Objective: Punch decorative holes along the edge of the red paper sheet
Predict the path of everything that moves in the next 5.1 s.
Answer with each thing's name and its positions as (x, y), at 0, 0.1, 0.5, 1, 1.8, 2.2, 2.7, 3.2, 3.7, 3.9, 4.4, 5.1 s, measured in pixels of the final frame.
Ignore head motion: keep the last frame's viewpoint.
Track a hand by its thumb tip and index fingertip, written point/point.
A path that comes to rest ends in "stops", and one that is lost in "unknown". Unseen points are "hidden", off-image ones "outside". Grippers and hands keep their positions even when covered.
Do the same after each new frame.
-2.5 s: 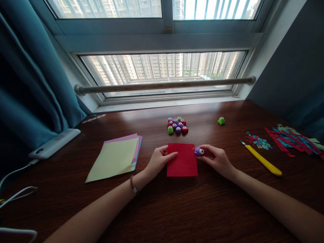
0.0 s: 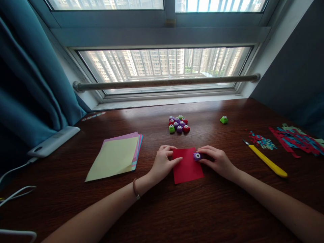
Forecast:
purple craft punch: (197, 157) (197, 157) (197, 157) (197, 157) (200, 159) hidden hidden hidden (199, 160) (199, 160) (198, 158) (220, 128)
left hand: (182, 158)/(180, 159) (183, 160)/(179, 162) (183, 162)/(180, 158) (191, 172)/(190, 148) (200, 180)/(198, 151) (200, 178)/(198, 159) (200, 174)/(197, 159) (200, 176)/(196, 160) (199, 179)/(201, 155) (197, 178)/(201, 155) (196, 177)/(197, 151) (195, 177)/(197, 151)
right hand: (201, 160)/(197, 154) (201, 161)/(197, 154) (201, 161)/(196, 155) (201, 162)/(197, 155) (202, 137)/(198, 130) (192, 136)/(188, 128) (191, 137)/(187, 132) (190, 138)/(186, 134) (189, 136)/(186, 135) (199, 146)/(195, 143) (201, 162)/(196, 153) (220, 131)/(222, 127)

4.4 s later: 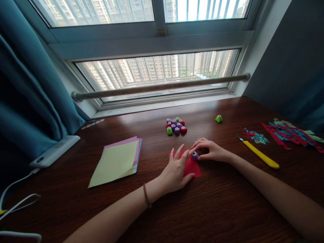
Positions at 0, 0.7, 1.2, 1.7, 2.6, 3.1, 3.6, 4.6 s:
purple craft punch: (195, 156) (215, 127) stops
right hand: (199, 160)/(194, 152) (215, 129)/(217, 126) (208, 134)/(208, 133) (196, 153)/(197, 155) (258, 110)/(258, 107) unknown

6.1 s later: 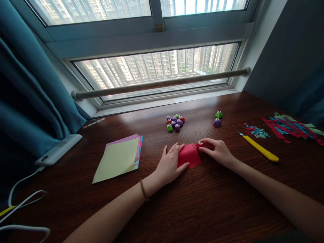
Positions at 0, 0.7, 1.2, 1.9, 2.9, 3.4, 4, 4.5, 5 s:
red craft punch: (200, 145) (199, 149) (196, 151) (198, 152) hidden hidden (196, 152) (202, 143) (218, 126)
right hand: (200, 149)/(198, 143) (200, 153)/(198, 148) (199, 155)/(196, 147) (202, 145)/(199, 139) (187, 131)/(186, 126) (188, 134)/(185, 130) (196, 151)/(193, 141) (204, 145)/(201, 141) (217, 128)/(219, 125)

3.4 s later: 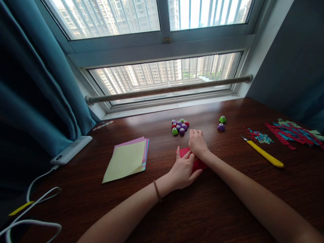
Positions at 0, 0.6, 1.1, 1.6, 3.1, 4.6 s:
red craft punch: hidden (202, 155) (207, 147) (222, 130) stops
left hand: (203, 171)/(200, 157) (200, 171)/(201, 150) (195, 166)/(198, 147) (195, 170)/(199, 151) stops
right hand: (193, 138)/(190, 134) (202, 155)/(198, 145) (209, 149)/(206, 145) (221, 133)/(223, 129) (231, 128)/(231, 128) (241, 126)/(242, 127)

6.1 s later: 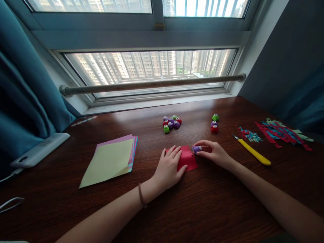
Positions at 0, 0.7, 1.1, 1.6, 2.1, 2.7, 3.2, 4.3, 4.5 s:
red paper sheet: (186, 159) (186, 159) (185, 158) (184, 157) (185, 157) (181, 153) (181, 153) (186, 158) (187, 158)
purple craft punch: (196, 149) (198, 153) (197, 155) (195, 157) (194, 158) (195, 159) (195, 160) (205, 141) (213, 133)
left hand: (186, 166)/(184, 151) (186, 166)/(185, 150) (187, 166)/(183, 149) (187, 165)/(182, 149) (189, 165)/(185, 146) (195, 178)/(194, 152) (194, 172)/(196, 159) (185, 166)/(188, 150) (185, 166)/(188, 150)
right hand: (198, 155)/(195, 147) (197, 160)/(197, 153) (197, 162)/(197, 154) (197, 161)/(195, 154) (198, 162)/(193, 151) (194, 139)/(188, 136) (191, 142)/(186, 136) (209, 144)/(206, 139) (214, 135)/(213, 131)

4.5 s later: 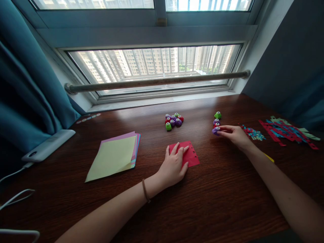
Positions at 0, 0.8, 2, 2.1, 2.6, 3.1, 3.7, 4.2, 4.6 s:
green craft punch: (168, 126) (168, 126) (168, 126) (168, 126) (168, 126) (168, 126) (193, 139) (203, 154) (203, 154)
left hand: (187, 163)/(189, 148) (184, 163)/(189, 147) (184, 163)/(188, 147) (184, 163)/(188, 147) (185, 163)/(188, 147) (188, 164)/(185, 148) (193, 167)/(186, 147) stops
right hand: (217, 133)/(216, 128) (198, 158)/(197, 157) (257, 119)/(255, 119) (258, 118)/(256, 118) (236, 121)/(236, 120) (166, 128)/(173, 129) (194, 139)/(193, 138) (207, 157)/(203, 153) (206, 157)/(204, 153)

